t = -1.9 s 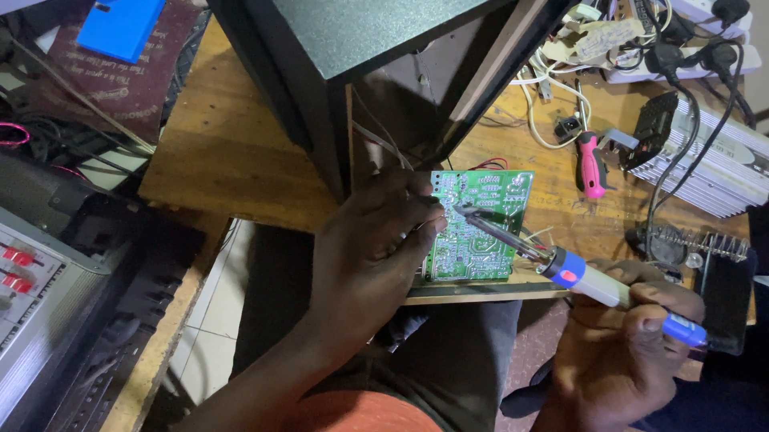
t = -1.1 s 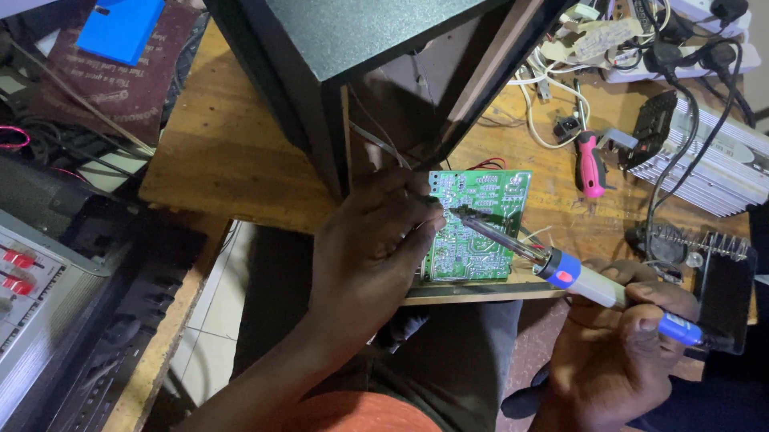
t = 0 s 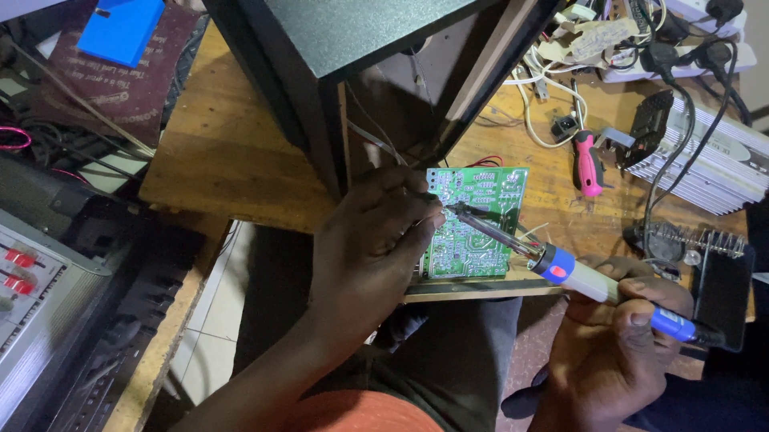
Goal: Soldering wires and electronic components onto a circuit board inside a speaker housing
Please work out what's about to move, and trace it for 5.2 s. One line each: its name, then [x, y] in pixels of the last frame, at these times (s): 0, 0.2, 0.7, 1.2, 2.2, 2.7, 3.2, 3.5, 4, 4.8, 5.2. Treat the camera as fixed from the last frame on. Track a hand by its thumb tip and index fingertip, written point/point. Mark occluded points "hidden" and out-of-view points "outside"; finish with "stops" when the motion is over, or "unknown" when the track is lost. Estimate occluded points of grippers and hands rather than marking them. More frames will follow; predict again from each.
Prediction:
blue and grey soldering iron: [585, 280] [586, 281] [583, 281] [599, 286] [595, 277] [582, 259] [577, 262] [575, 265] [575, 267] [593, 271] [577, 269]
green circuit board mounted on wooden panel: [472, 224] [472, 225] [473, 226] [473, 228] [469, 211] stops
left hand: [436, 217]/[439, 215] [437, 220]/[439, 215] [437, 221]/[440, 216] [424, 219]/[427, 223] [409, 196]/[423, 192] [414, 191]/[419, 175] [422, 196]/[422, 198] [423, 193]/[425, 179] [428, 190]/[425, 186] [425, 188]/[425, 173] [424, 189]/[426, 175]
right hand: [635, 315]/[635, 292] [635, 315]/[635, 293] [634, 317]/[633, 297] [648, 324]/[655, 299] [648, 311]/[651, 293] [633, 293]/[643, 277] [628, 295]/[636, 280] [622, 302]/[630, 286] [619, 306]/[630, 290] [641, 311]/[649, 296] [623, 306]/[638, 291]

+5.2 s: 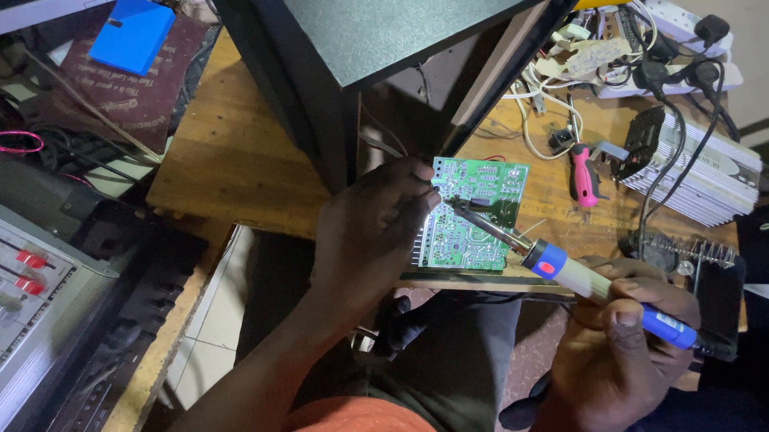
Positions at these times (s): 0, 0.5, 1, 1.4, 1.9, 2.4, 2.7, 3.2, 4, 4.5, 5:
blue and grey soldering iron: [576, 275] [575, 275] [573, 276] [573, 277] [589, 280] [583, 277] [582, 277] [583, 277] [592, 280] [759, 352] outside
green circuit board mounted on wooden panel: [472, 217] [473, 217] [472, 217] [473, 217] [473, 221] [473, 223] [473, 222] [473, 223] [473, 224] [477, 226] [480, 231]
left hand: [430, 196]/[432, 183] [435, 195]/[435, 188] [436, 195]/[434, 196] [437, 197]/[435, 197] [427, 200]/[431, 190] [428, 202]/[431, 204] [429, 201]/[432, 203] [428, 202]/[432, 202] [428, 202]/[431, 202] [429, 212]/[436, 210] [426, 225]/[436, 210]
right hand: [619, 310]/[634, 296] [618, 308]/[626, 295] [614, 309]/[620, 293] [614, 309]/[624, 295] [640, 313]/[644, 299] [637, 307]/[641, 294] [632, 305]/[636, 296] [632, 303]/[635, 292] [650, 313]/[651, 298] outside unknown

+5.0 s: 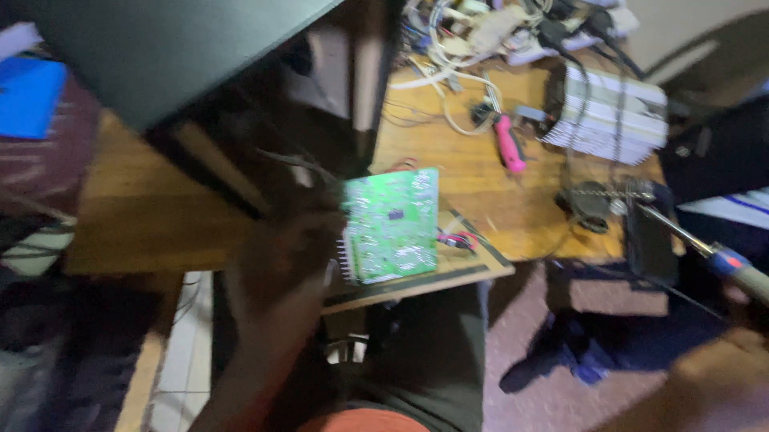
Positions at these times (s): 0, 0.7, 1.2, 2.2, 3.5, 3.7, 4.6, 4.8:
blue and grey soldering iron: [708, 264] [747, 250] [712, 223] [664, 157] [648, 218] stops
black power cord with connector: [577, 126] [577, 126] [577, 126] [577, 126] [577, 124] [576, 126] [548, 119] [548, 128]

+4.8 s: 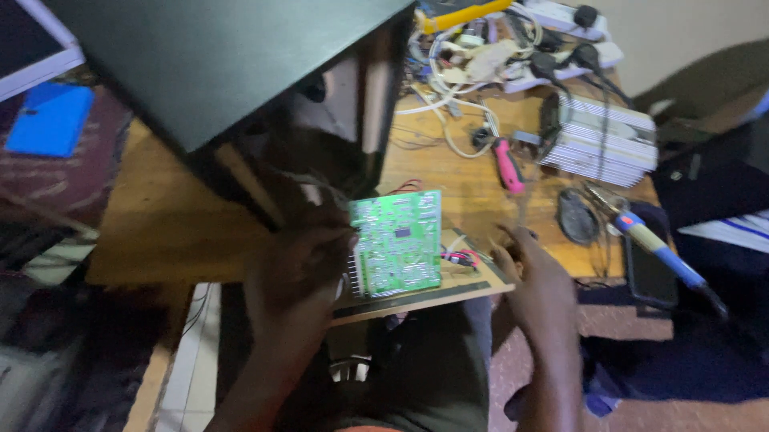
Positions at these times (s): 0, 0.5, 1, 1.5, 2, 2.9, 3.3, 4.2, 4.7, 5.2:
blue and grey soldering iron: [644, 236] [644, 236] [644, 236] [644, 236] [644, 236] [644, 236] [644, 236] [644, 236] [673, 251] [597, 288]
green circuit board mounted on wooden panel: [398, 244] [394, 244] [389, 220] [387, 207] [392, 231] [389, 215] [390, 215] [392, 204] [391, 208] [388, 216]
left hand: [352, 246]/[353, 235] [345, 241]/[349, 236] [284, 321]/[284, 299] [292, 302]/[293, 281] [290, 334]/[298, 299] [342, 294]/[357, 276] [332, 267]/[342, 257] [356, 244]/[361, 234] [354, 247]/[366, 238] [344, 248]/[358, 244]
right hand: [495, 251]/[493, 230] [462, 256]/[451, 247] [477, 220]/[460, 219] [471, 210]/[460, 200] [496, 251]/[478, 231] [499, 236]/[475, 223] [500, 234]/[471, 225] [542, 246]/[542, 234] [658, 286]/[655, 258] [633, 293]/[611, 288]

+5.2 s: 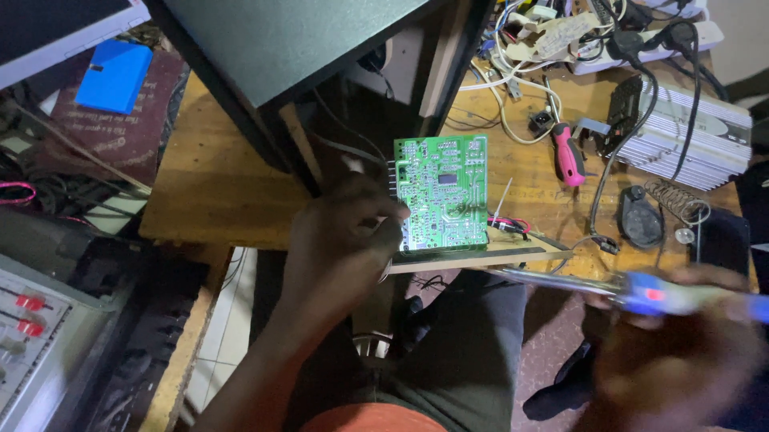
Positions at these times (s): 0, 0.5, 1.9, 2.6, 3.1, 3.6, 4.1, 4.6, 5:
blue and grey soldering iron: [679, 299] [550, 266] [546, 257] [550, 256] [560, 255] [552, 258] [541, 288] [557, 282] [544, 281]
left hand: [393, 225]/[407, 222] [390, 226]/[410, 230] [400, 221]/[406, 220] [401, 222]/[408, 222] [389, 219]/[404, 220] [387, 226]/[395, 214] [385, 228]/[387, 214] [390, 220]/[410, 219] [387, 226]/[392, 210]
right hand: [723, 309]/[691, 300] [578, 265]/[556, 251] [576, 258]/[557, 243] [577, 260]/[566, 246] [589, 260]/[570, 246] [577, 261]/[559, 247] [564, 299]/[557, 274] [582, 296]/[564, 269] [564, 293]/[553, 270]

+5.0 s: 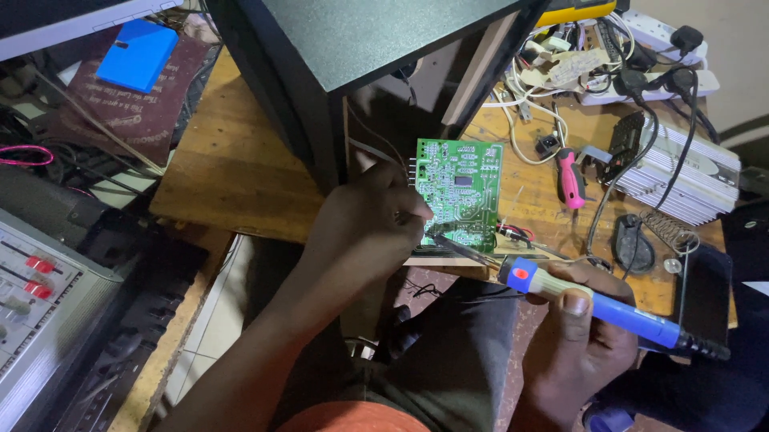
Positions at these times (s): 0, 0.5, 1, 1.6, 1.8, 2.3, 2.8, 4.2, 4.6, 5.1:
blue and grey soldering iron: [550, 287] [549, 288] [548, 286] outside outside [711, 277] stops
left hand: [406, 223]/[412, 209] [418, 214]/[425, 221] [417, 216]/[420, 226] [420, 212]/[430, 214] [424, 210]/[434, 212] [427, 213]/[436, 212] [428, 211]/[441, 215] [414, 210]/[429, 216] [415, 210]/[427, 215] [402, 215]/[419, 204]
right hand: [574, 295]/[562, 276] [571, 297]/[565, 274] [570, 293]/[565, 273] outside outside [642, 300]/[634, 282] [724, 328]/outside [505, 258]/[519, 242] [506, 258]/[512, 247] [507, 258]/[510, 251]

